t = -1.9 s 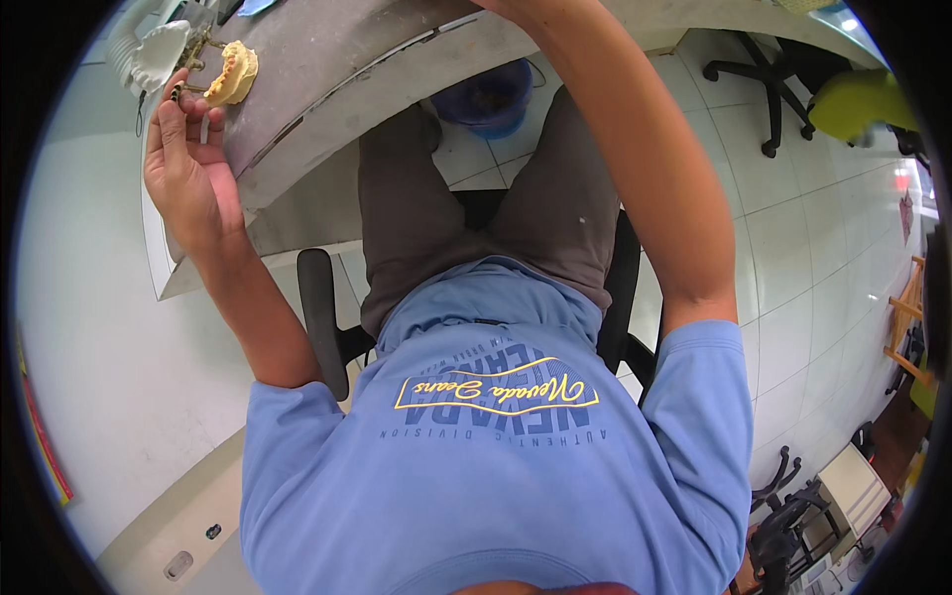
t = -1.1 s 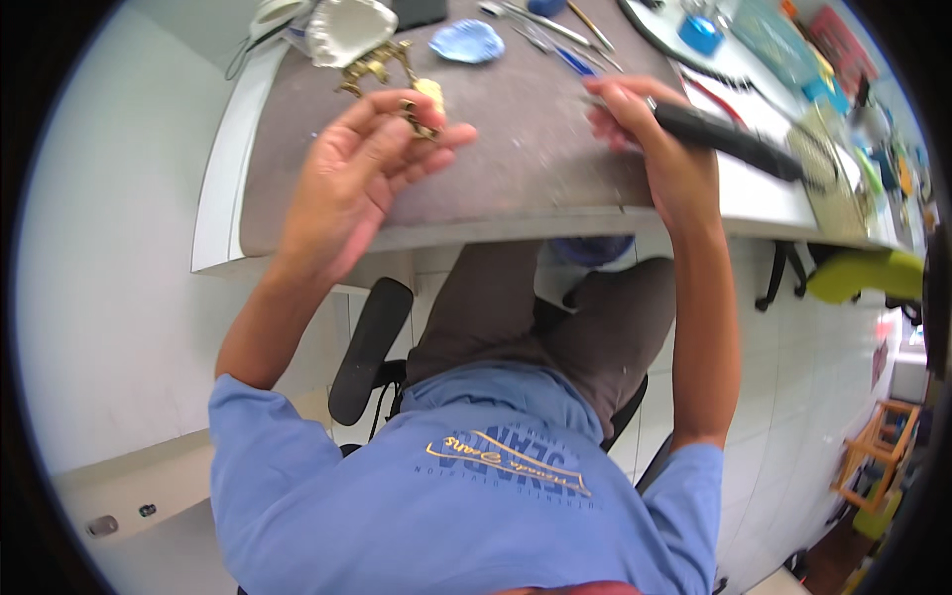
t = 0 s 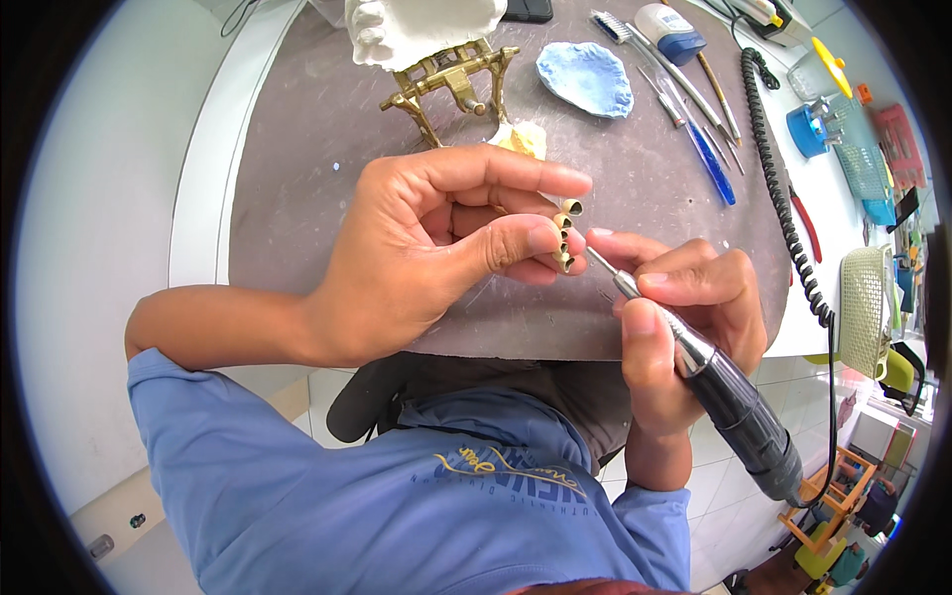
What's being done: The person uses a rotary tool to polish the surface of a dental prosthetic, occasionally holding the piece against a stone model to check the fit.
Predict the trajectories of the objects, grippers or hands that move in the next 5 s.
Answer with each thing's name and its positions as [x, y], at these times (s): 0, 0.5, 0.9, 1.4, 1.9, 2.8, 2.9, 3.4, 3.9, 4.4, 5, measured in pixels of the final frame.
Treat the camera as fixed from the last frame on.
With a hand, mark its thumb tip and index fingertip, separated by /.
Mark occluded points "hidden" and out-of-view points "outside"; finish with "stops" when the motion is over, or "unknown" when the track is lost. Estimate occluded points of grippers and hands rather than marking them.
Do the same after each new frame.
black and silver rotary handpiece: [717, 384] [714, 373] stops
left hand: [549, 220]/[573, 182] [549, 238]/[576, 203] [552, 244]/[580, 208] [554, 243]/[580, 208] [556, 245]/[583, 208] [559, 250]/[576, 210] [554, 253]/[573, 212] stops

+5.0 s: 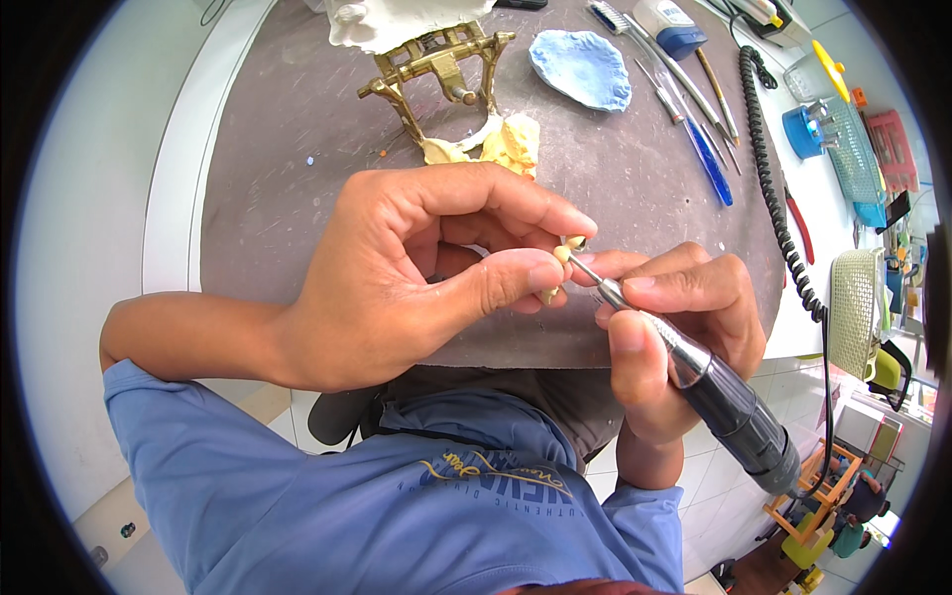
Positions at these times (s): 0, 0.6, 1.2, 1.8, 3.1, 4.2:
right hand: [615, 314]/[642, 289] [620, 314]/[644, 288] [620, 314]/[644, 288] [637, 327]/[657, 294] [625, 325]/[645, 296] [622, 317]/[646, 291]

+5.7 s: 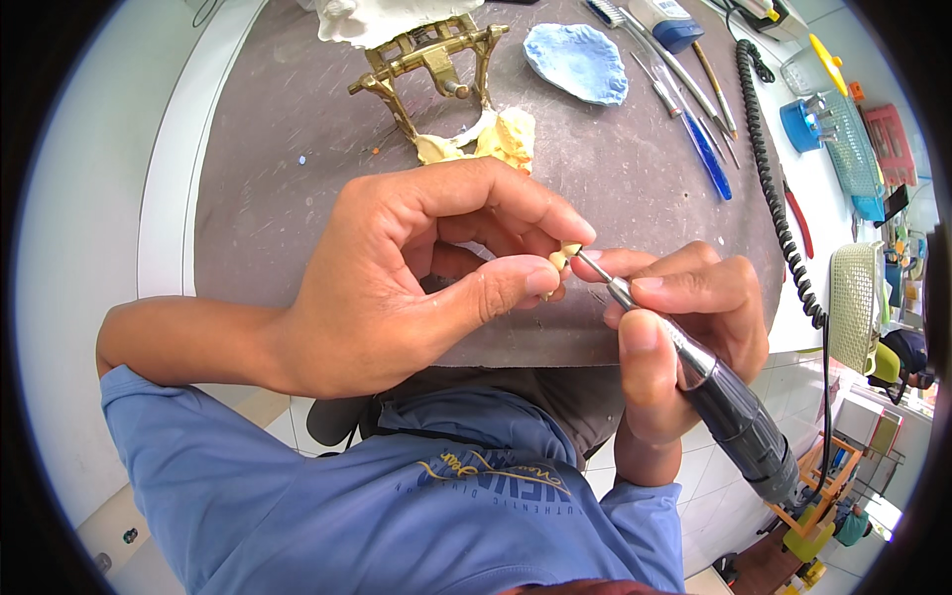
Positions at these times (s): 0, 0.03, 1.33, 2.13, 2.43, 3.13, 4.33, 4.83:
small dental bridge: [559, 262] [559, 262] [556, 253] [558, 256] [558, 253] [550, 253] [541, 266] [540, 268]
black and silver rotary handpiece: [716, 388] [715, 388] [726, 388] [713, 401] [705, 402] [709, 407] [677, 414] [674, 418]
left hand: [543, 279]/[569, 229] [544, 279]/[569, 230] [542, 247]/[564, 206] [545, 257]/[562, 209] [545, 250]/[561, 204] [539, 243]/[549, 198] [529, 272]/[523, 219] [529, 274]/[523, 221]
right hand: [641, 315]/[659, 287] [639, 315]/[658, 287] [654, 326]/[664, 288] [629, 341]/[643, 314] [609, 343]/[634, 315] [625, 349]/[646, 318] [593, 358]/[629, 326] [587, 361]/[622, 329]

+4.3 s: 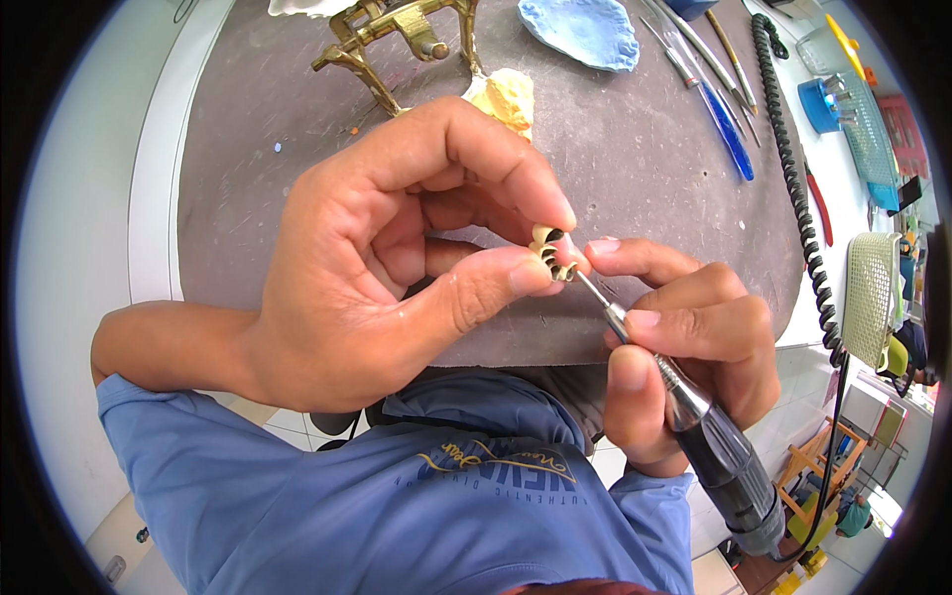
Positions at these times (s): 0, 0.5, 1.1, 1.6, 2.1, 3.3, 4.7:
small dental bridge: [549, 254] [548, 257] [543, 258] [543, 259] [544, 271] [544, 272] [557, 399]
black and silver rotary handpiece: [702, 428] [698, 434] [705, 434] [709, 429] [706, 433] [693, 433] [862, 315]
left hand: [534, 261]/[525, 199] [534, 265]/[525, 201] [531, 264]/[521, 200] [529, 266]/[520, 203] [514, 284]/[522, 228] [523, 282]/[516, 220] [537, 390]/[563, 357]
right hand: [609, 362]/[650, 324] [603, 366]/[642, 327] [619, 371]/[654, 326] [628, 377]/[662, 324] [625, 366]/[665, 318] [609, 370]/[653, 326] [817, 278]/[789, 304]

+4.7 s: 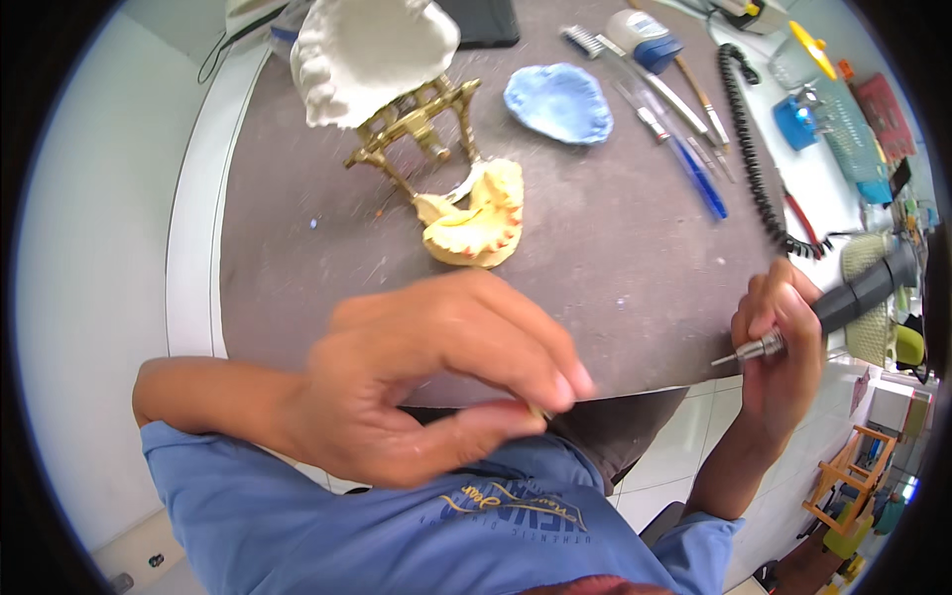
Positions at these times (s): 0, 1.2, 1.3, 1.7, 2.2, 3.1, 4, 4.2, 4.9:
small dental bridge: [537, 411] [513, 216] [511, 210] [612, 107] [618, 95] [466, 195] [461, 208] stops
black and silver rotary handpiece: [833, 309] [765, 204] stops
yellow stone dental model on brass articulator: [474, 223] [474, 223] [474, 223] [479, 216] [461, 232] [426, 269] [435, 259] [435, 257] [445, 256]
left hand: [523, 407]/[537, 375] [490, 234]/[509, 124] [495, 260]/[497, 130] [479, 266]/[497, 200] [465, 259]/[487, 177] [409, 252]/[426, 149] [415, 188]/[435, 191] [417, 190]/[432, 196] [423, 203]/[427, 199]
right hand: [788, 288]/[769, 319] [551, 222]/[543, 202] [561, 219]/[553, 205] [641, 140]/[648, 113] [644, 135]/[650, 107] [530, 214]/[519, 174] [519, 264]/[515, 130] [506, 312]/[523, 147] unknown

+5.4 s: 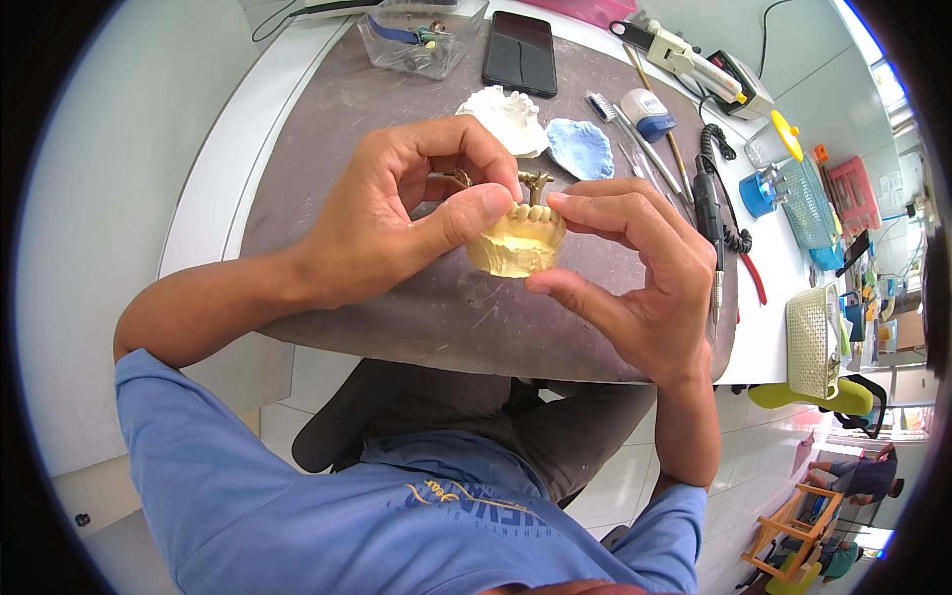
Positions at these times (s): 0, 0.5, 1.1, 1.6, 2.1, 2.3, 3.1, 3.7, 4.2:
small dental bridge: [531, 213] [532, 214] [528, 213] [528, 210] [523, 195] [523, 194] [531, 208] stops
yellow stone dental model on brass articulator: [516, 242] [519, 244] [515, 244] [520, 242] [510, 228] [507, 224] [506, 236] stops
left hand: [504, 206]/[498, 199] [507, 213]/[498, 204] [503, 202]/[499, 202] [506, 254]/[511, 172] [494, 279]/[529, 171] [491, 277]/[526, 176] [487, 278]/[529, 150] [491, 286]/[521, 156] [491, 285]/[521, 156]
right hand: [537, 280]/[567, 203] [536, 280]/[564, 206] [538, 282]/[560, 204] [533, 278]/[561, 187] [532, 277]/[561, 186] [533, 274]/[556, 186] [561, 222]/[546, 204] [558, 232]/[546, 206] [556, 222]/[555, 197]

